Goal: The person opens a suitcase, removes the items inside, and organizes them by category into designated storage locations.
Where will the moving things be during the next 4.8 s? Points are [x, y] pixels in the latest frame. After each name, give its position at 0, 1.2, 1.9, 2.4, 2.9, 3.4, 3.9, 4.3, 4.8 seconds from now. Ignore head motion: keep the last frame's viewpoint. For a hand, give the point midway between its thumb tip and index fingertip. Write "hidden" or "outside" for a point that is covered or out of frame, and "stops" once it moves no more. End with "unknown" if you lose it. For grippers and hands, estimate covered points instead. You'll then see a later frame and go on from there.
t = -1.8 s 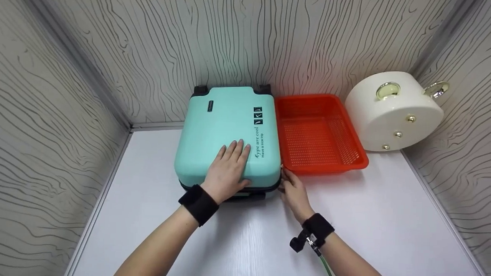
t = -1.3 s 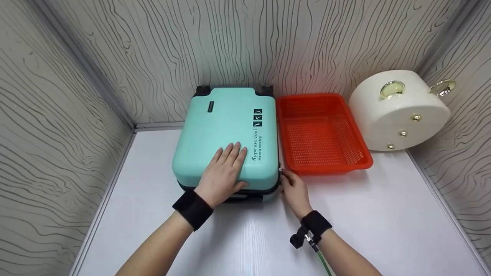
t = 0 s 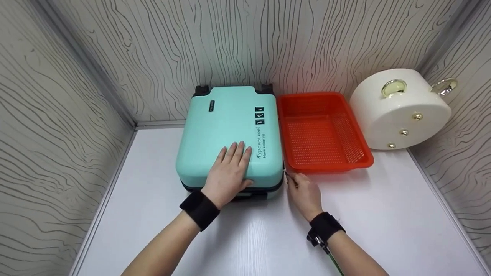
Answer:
right hand: [293, 183] [292, 196] [286, 203] [281, 206] [283, 205] [283, 204] [274, 205] [264, 206] [253, 207]

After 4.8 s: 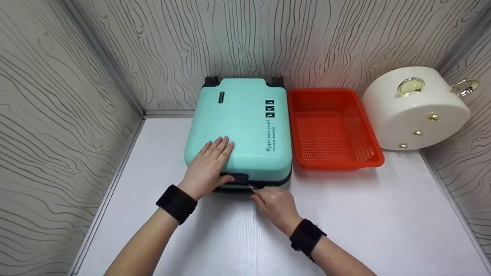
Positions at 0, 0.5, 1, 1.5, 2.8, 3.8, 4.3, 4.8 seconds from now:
right hand: [259, 200] [260, 201] [261, 200] [247, 201] [218, 200] [222, 208] [255, 167] [256, 164]

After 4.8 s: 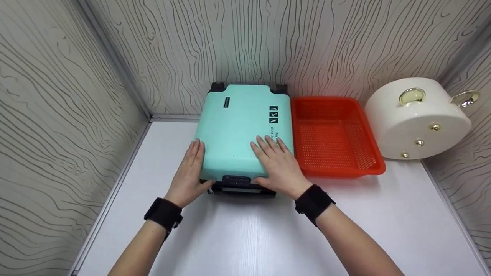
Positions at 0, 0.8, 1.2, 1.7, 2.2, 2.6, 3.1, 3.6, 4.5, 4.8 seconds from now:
left hand: [214, 169] [215, 196] [212, 196] [202, 192] [194, 178] [195, 165] [191, 159] [202, 146] [204, 154] [201, 161]

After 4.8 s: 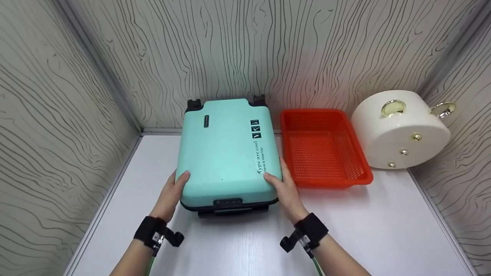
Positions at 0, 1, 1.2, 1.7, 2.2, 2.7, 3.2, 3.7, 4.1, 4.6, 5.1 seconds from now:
mint green suitcase: [228, 156] [217, 165] [218, 163] [219, 160] [220, 162] [221, 162] [222, 163] [218, 159] stops
left hand: [191, 175] [186, 195] [187, 195] [192, 189] [197, 193] [167, 152] [173, 137] [168, 141] [166, 147] [169, 154] [171, 162]
right hand: [279, 170] [275, 164] [277, 161] [278, 155] [282, 153] [282, 183] [264, 196] [266, 184] [269, 169] [275, 159] [258, 172]

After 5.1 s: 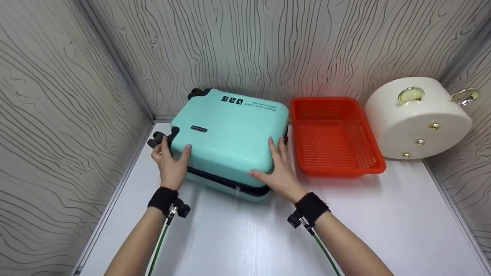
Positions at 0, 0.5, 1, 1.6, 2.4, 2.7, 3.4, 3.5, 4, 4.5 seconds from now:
left hand: [182, 148] [203, 166] [259, 203] [257, 199] [248, 198] [243, 197] [236, 197] [235, 196] [227, 193] [230, 186]

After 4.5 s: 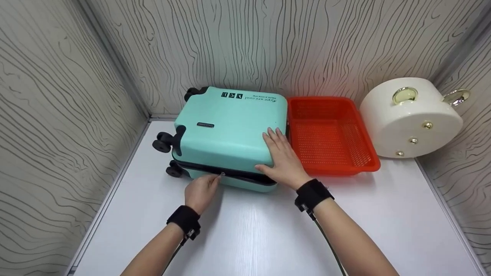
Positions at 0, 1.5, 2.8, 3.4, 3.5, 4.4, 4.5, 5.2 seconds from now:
left hand: [227, 184] [185, 176] [158, 152] [193, 132] [193, 133] [203, 153] [203, 153] [193, 137]
right hand: [267, 156] [253, 159] [270, 170] [274, 181] [275, 181] [287, 150] [287, 151] [259, 164]

